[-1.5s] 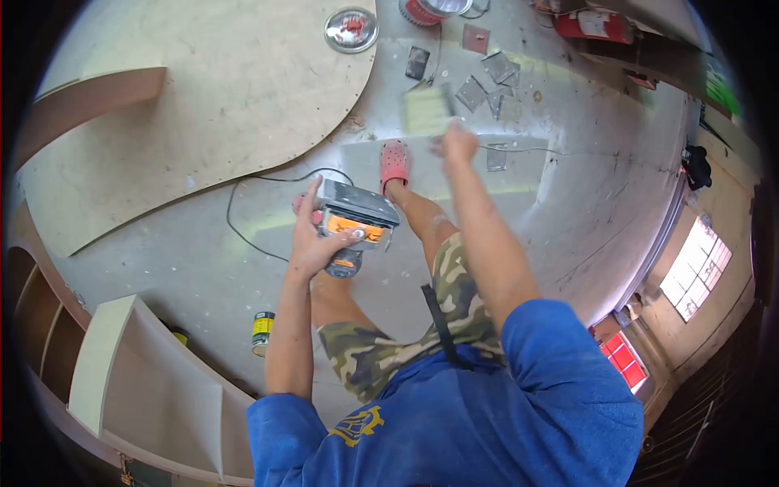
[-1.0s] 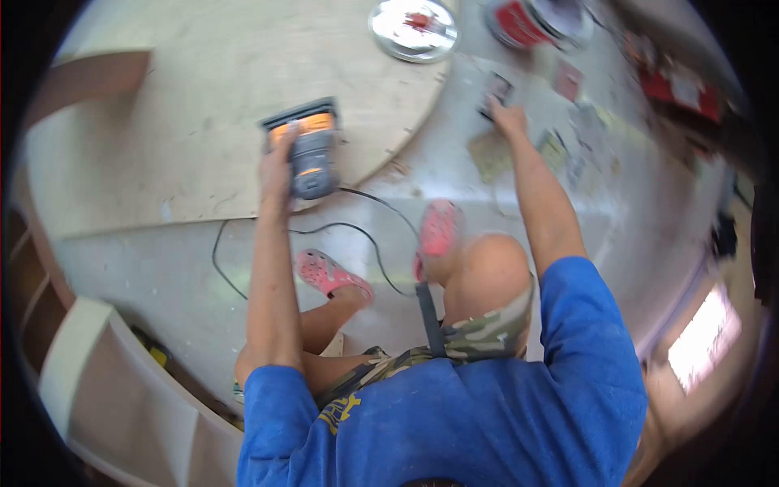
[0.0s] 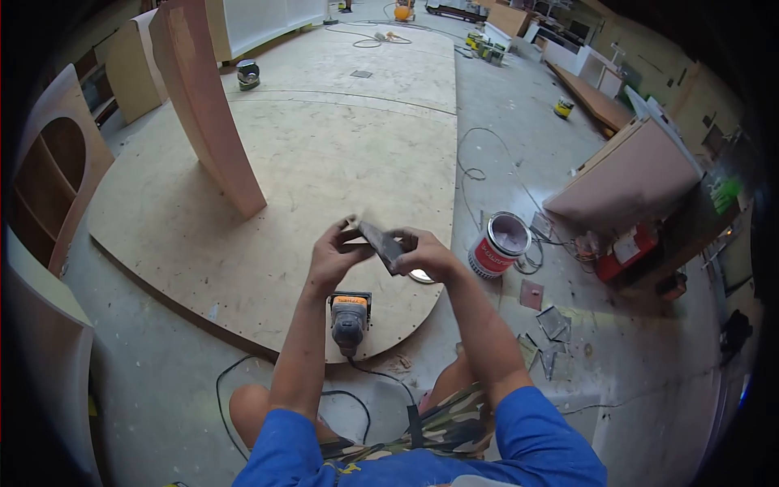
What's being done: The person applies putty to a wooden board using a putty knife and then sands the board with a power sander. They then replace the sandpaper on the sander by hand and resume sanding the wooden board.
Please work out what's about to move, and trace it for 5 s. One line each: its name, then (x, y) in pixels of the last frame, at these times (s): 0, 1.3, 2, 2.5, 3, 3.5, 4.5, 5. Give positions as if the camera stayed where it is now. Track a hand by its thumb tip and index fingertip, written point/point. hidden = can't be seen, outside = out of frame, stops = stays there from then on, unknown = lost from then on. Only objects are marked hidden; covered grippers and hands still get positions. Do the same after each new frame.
grey and orange power sander: (349, 320) (349, 320) (348, 322) (348, 322) (348, 321) (353, 317) (366, 298) (359, 300)
black sandpaper sheet with olive backing: (379, 243) (362, 258) (360, 263) (356, 278) (356, 279) (358, 280) (378, 238) (378, 223)
left hand: (374, 251)/(361, 216) (336, 282)/(332, 276) (331, 290)/(330, 285) (329, 292)/(330, 290) (332, 297)/(333, 296) (334, 311)/(333, 299) (328, 268)/(322, 253) (340, 287)/(361, 273)
right hand: (395, 265)/(388, 246) (372, 284)/(375, 278) (370, 288)/(375, 283) (369, 289)/(373, 289) (366, 297)/(371, 299) (375, 309)/(378, 305) (372, 295)/(368, 286) (378, 274)/(367, 281)

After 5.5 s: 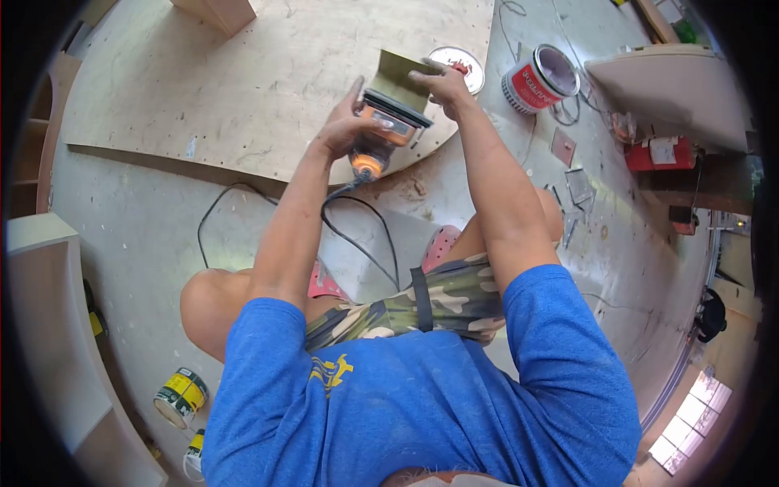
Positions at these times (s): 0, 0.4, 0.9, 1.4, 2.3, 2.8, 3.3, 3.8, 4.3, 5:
grey and orange power sander: (383, 131) (373, 132) (374, 133) (357, 135) (362, 137) (359, 137) (356, 135) (355, 136) (352, 137) (359, 136)
black sandpaper sheet with olive backing: (402, 80) (373, 99) (375, 102) (356, 108) (362, 107) (355, 108) (355, 110) (347, 110) (345, 110) (354, 110)
left hand: (382, 123)/(359, 83) (369, 116)/(340, 103) (372, 118)/(370, 97) (346, 116)/(347, 106) (354, 107)/(358, 102) (340, 112)/(342, 107) (335, 114)/(344, 105) (325, 115)/(333, 109) (327, 116)/(328, 110) (333, 142)/(336, 114)
right hand: (408, 73)/(422, 68) (382, 103)/(387, 102) (385, 108)/(386, 98) (367, 111)/(365, 100) (368, 106)/(367, 100) (367, 107)/(364, 100) (380, 109)/(367, 101) (371, 113)/(359, 103) (351, 114)/(349, 107) (386, 120)/(367, 96)

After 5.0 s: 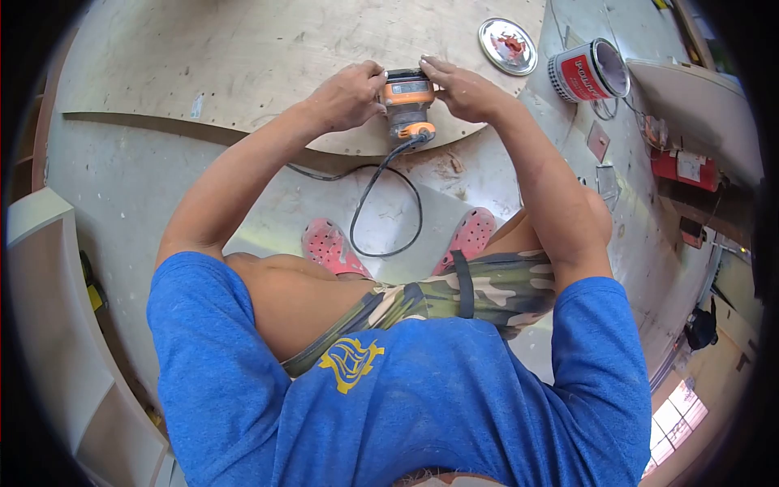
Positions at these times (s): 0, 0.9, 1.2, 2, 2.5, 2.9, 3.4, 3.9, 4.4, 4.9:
black sandpaper sheet with olive backing: (405, 74) (394, 72) (389, 71) hidden hidden hidden hidden hidden hidden hidden
left hand: (377, 109)/(383, 76) (431, 81)/(402, 61) (412, 86)/(388, 60) unknown
right hand: (441, 91)/(421, 61) (435, 107)/(430, 128) (433, 123)/(418, 123) unknown

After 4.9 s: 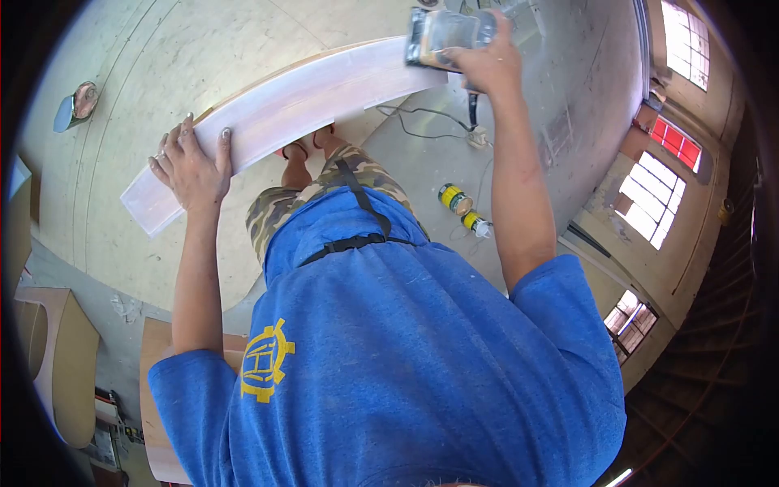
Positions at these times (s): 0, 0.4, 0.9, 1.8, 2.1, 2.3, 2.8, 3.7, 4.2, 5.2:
grey and orange power sander: (448, 39) (301, 79) (318, 55) (448, 68) (469, 62) (444, 69) (414, 91) (352, 117) (206, 179) (358, 96)
left hand: (222, 133)/(186, 116) (206, 134)/(186, 116) (210, 132)/(185, 115) (141, 183)/(119, 177) (139, 185)/(123, 178) (139, 185)/(123, 178) (138, 185)/(120, 178) (176, 231)/(126, 174) (169, 209)/(126, 173) (170, 210)/(128, 174)
right hand: (447, 55)/(480, 15) (316, 105)/(291, 55) (329, 62)/outside (451, 88)/(490, 53) (469, 70)/(506, 46) (440, 89)/(478, 54) (412, 111)/(459, 65) (367, 129)/(370, 73) (228, 193)/(202, 140) (369, 114)/(385, 51)

